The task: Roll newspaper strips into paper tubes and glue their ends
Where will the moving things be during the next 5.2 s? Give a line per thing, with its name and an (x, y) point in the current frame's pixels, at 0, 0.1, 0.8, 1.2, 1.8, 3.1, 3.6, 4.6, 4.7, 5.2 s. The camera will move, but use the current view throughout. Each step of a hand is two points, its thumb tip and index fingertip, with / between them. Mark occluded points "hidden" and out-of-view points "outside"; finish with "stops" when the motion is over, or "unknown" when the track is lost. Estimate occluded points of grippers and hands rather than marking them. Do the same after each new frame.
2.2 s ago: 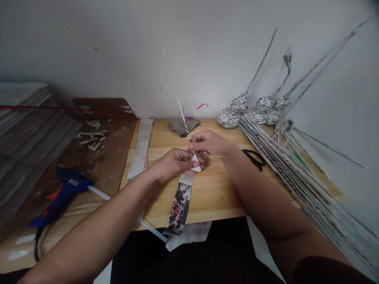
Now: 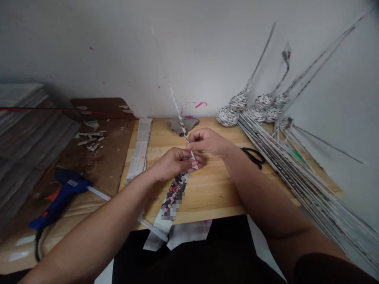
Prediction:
partly rolled newspaper tube: (185, 136) (185, 136) (187, 134) (187, 135) (186, 136) (185, 132) (186, 132) (189, 131) (190, 130) (193, 128)

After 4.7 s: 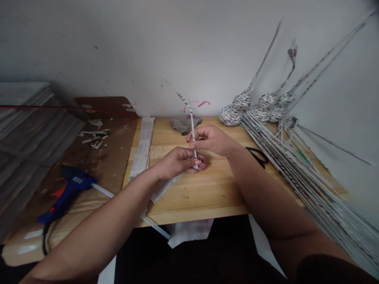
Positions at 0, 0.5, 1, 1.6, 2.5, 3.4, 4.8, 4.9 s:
partly rolled newspaper tube: (193, 129) (196, 127) (201, 128) (211, 120) (221, 130) (192, 134) (189, 142) (188, 141)
left hand: (204, 162)/(206, 164) (201, 161)/(202, 164) (197, 157)/(198, 159) (178, 138)/(180, 139) (182, 132)/(181, 134) (166, 128)/(162, 126) (172, 130)/(169, 129) (173, 131)/(170, 130)
right hand: (189, 147)/(192, 147) (191, 153)/(187, 152) (189, 150)/(192, 149) (187, 130)/(191, 132) (186, 127)/(192, 129) (188, 133)/(188, 135) (183, 143)/(184, 142) (183, 141)/(186, 145)

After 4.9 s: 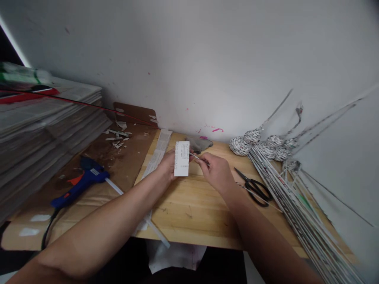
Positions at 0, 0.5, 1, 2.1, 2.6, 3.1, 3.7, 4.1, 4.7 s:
right hand: (197, 160)/(198, 164) (196, 161)/(195, 168) (195, 162)/(195, 168) (195, 163)/(194, 167) (195, 162)/(194, 169) (195, 162)/(192, 171) (194, 164)/(195, 168) (196, 163)/(195, 167) (196, 161)/(193, 170)

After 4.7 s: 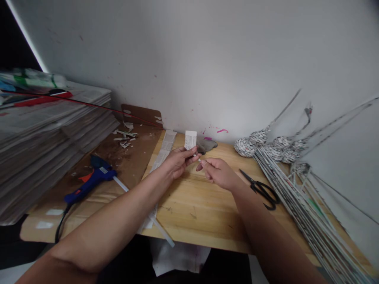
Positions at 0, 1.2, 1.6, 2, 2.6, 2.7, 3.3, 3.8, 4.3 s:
left hand: (196, 149)/(197, 148) (191, 143)/(192, 145) (190, 143)/(193, 145) (192, 143)/(195, 147) (197, 148)/(199, 147) (197, 149)/(200, 148) (199, 150)/(199, 147) (197, 149)/(197, 145) (200, 153)/(197, 145)
right hand: (201, 161)/(198, 170) (202, 157)/(202, 170) (201, 161)/(200, 162) (199, 161)/(199, 168) (202, 160)/(200, 168) (200, 161)/(200, 168) (203, 159)/(202, 167) (202, 161)/(201, 168) (200, 161)/(197, 168)

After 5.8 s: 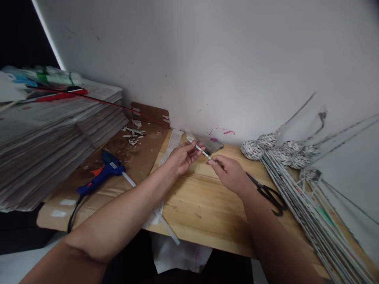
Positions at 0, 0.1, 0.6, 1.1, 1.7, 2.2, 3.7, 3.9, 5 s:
partly rolled newspaper tube: (209, 158) (210, 159) (209, 161) (209, 160) (207, 158) (207, 158) (143, 282) outside outside
blue hot glue gun: (108, 169) (108, 169) (108, 169) (108, 169) (108, 169) (108, 169) (108, 169) (108, 169) (123, 192)
left hand: (195, 142)/(196, 143) (195, 142)/(196, 143) (196, 142)/(197, 142) (197, 143)/(198, 143) (198, 143)/(200, 143) (199, 144)/(201, 143) (97, 205)/(95, 205) (48, 229)/(51, 226) (18, 258)/(25, 258)
right hand: (210, 161)/(209, 166) (211, 160)/(208, 166) (210, 162)/(206, 169) (208, 161)/(208, 166) (209, 160)/(206, 169) (209, 160)/(205, 166) (124, 232)/(128, 248) (81, 203)/(87, 199) (93, 239)/(101, 212)

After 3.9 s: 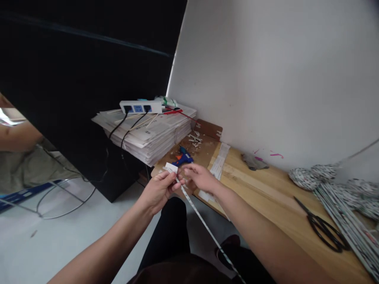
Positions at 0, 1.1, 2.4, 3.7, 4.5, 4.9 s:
partly rolled newspaper tube: (204, 223) (193, 230) (216, 233) (212, 230) stops
blue hot glue gun: (184, 159) (205, 170) (237, 197) (234, 202) (232, 186) (233, 185)
left hand: (177, 174)/(179, 172) (171, 180)/(172, 181) (201, 188)/(203, 187) (198, 187)/(200, 185) (196, 189)/(195, 189) (197, 189)/(196, 188)
right hand: (183, 169)/(181, 169) (199, 185)/(198, 175) (228, 210)/(222, 207) (226, 212)/(227, 208) (238, 208)/(231, 193) (237, 220)/(232, 194)

